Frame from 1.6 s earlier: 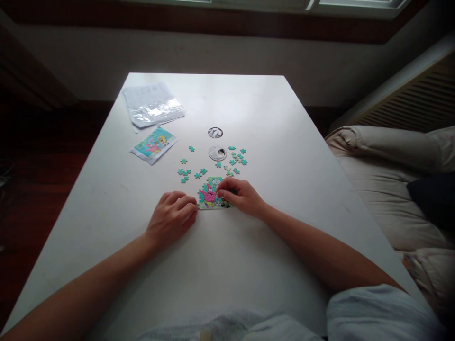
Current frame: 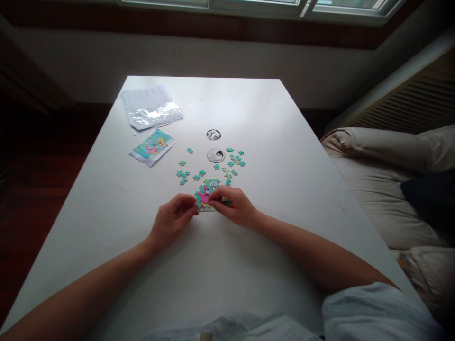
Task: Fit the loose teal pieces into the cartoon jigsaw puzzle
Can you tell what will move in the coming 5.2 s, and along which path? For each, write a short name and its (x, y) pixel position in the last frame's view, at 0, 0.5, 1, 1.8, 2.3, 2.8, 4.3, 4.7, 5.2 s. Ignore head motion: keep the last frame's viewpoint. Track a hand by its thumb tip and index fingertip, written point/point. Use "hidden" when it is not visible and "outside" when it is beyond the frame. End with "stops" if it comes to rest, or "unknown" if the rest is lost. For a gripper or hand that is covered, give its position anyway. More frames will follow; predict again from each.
partly assembled cartoon jigsaw puzzle: (210, 195) (210, 196) (214, 203) (214, 208) (208, 202) (208, 201) (200, 196) stops
teal jigsaw piece: (208, 201) (204, 209) (229, 174) hidden hidden hidden hidden hidden hidden
teal jigsaw piece: hidden hidden hidden (237, 166) (237, 166) (237, 166) (236, 169) (214, 197) (214, 198)
left hand: (197, 210)/(195, 203) (198, 213)/(199, 212) (201, 228)/(211, 220) (200, 229)/(210, 223) (198, 222)/(204, 218) (201, 229)/(211, 221) (196, 220)/(202, 216) stops
right hand: (211, 204)/(210, 204) (208, 210)/(208, 210) (231, 176)/(230, 174) (238, 167)/(239, 167) (238, 167)/(235, 161) (237, 168)/(237, 162) (237, 170)/(239, 168) (218, 200)/(215, 199) (217, 200)/(215, 202)

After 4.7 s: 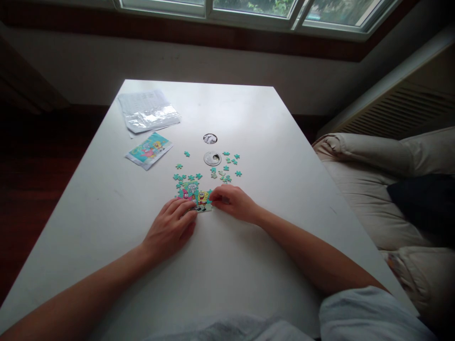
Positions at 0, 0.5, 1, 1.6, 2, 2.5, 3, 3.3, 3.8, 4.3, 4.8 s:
teal jigsaw piece: (211, 200) (211, 201) (210, 201) (210, 205) (210, 206) (213, 211) (213, 211) (213, 211) (213, 211) (213, 211) hidden
teal jigsaw piece: hidden hidden hidden hidden hidden (222, 178) (222, 178) (222, 178) (217, 182) (217, 183) (215, 192)
right hand: (215, 203)/(212, 203) (214, 203)/(212, 205) (212, 202)/(210, 204) (217, 212)/(216, 214) (214, 213)/(216, 215) (230, 179)/(229, 183) (239, 174)/(233, 173) (231, 177)/(226, 175) (220, 187)/(215, 183) (221, 187)/(217, 185) (218, 194)/(218, 196)

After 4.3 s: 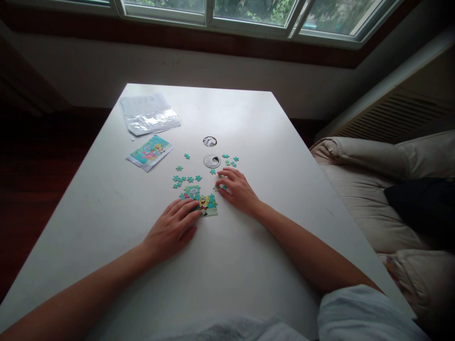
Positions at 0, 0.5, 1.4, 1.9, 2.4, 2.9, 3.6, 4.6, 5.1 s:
teal jigsaw piece: (217, 185) (214, 194) (216, 204) (216, 204) (216, 206) (216, 205) (216, 206) (223, 209) (223, 209)
left hand: (194, 225)/(203, 214) (193, 224)/(201, 212) (193, 224)/(201, 212) (193, 224)/(201, 211) (193, 224)/(201, 211) (193, 223)/(201, 211) (193, 224)/(201, 211) (194, 225)/(203, 213) (199, 242)/(207, 232)
right hand: (220, 189)/(217, 187) (218, 196)/(217, 198) (218, 205)/(219, 208) (218, 205)/(219, 207) (211, 209)/(223, 206) (210, 208)/(222, 206) (212, 208)/(222, 207) (226, 178)/(222, 174) (227, 179)/(221, 178)

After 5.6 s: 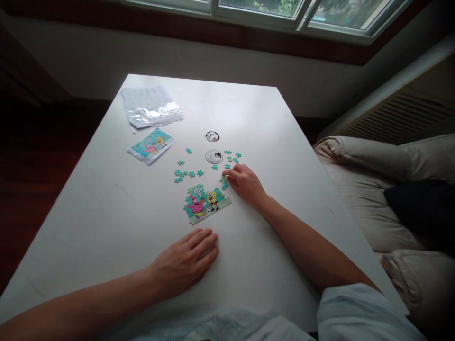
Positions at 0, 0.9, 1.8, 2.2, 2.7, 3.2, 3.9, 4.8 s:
partly assembled cartoon jigsaw puzzle: (205, 203) (204, 198) (204, 197) stops
teal jigsaw piece: hidden (226, 176) (228, 177) (225, 178) (199, 211) (183, 201) (185, 204) (187, 204)
left hand: (206, 262)/(217, 251) (201, 243)/(210, 236) (201, 242)/(211, 235) (199, 233)/(207, 231) (194, 211)/(196, 211) (180, 200)/(181, 199) (182, 204)/(185, 202) (184, 207)/(186, 204)
right hand: (229, 177)/(222, 175) (230, 180)/(223, 177) (228, 179)/(229, 176) (225, 181)/(226, 181) (203, 212)/(201, 212) (210, 203)/(208, 206) (208, 203)/(205, 204) (205, 206)/(202, 206)

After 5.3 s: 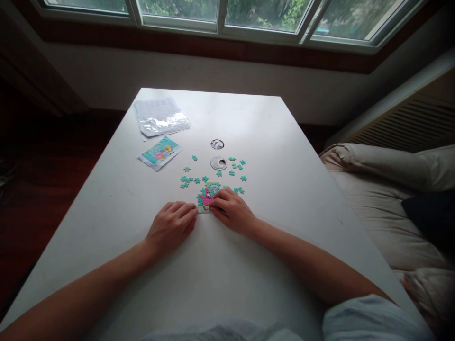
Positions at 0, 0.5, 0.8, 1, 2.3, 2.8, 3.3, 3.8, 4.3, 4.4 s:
left hand: (193, 219)/(199, 215) (198, 224)/(205, 214) (196, 219)/(201, 214) (197, 215)/(203, 206) (207, 171)/(210, 156) (191, 161)/(197, 155) (198, 164)/(201, 157) stops
right hand: (212, 209)/(209, 209) (234, 190)/(234, 171) (233, 185)/(234, 168) (229, 185)/(228, 164) (230, 170)/(226, 158) (249, 160)/(241, 156) (246, 159)/(239, 155) (236, 160)/(234, 158) stops

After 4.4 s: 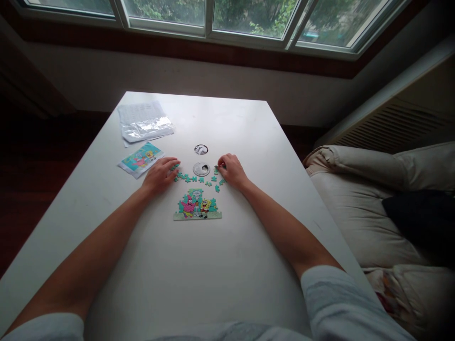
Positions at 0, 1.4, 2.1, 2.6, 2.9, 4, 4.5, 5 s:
partly assembled cartoon jigsaw puzzle: (198, 206) (190, 200) stops
teal jigsaw piece: (217, 168) (210, 176) (209, 199) stops
left hand: (177, 171)/(181, 164) (185, 228)/(194, 216) (193, 234)/(204, 222) stops
right hand: (219, 168)/(217, 166) (212, 176)/(207, 170) (211, 202)/(208, 201) (212, 203)/(203, 198) (211, 203)/(203, 200) (219, 200)/(212, 203) stops

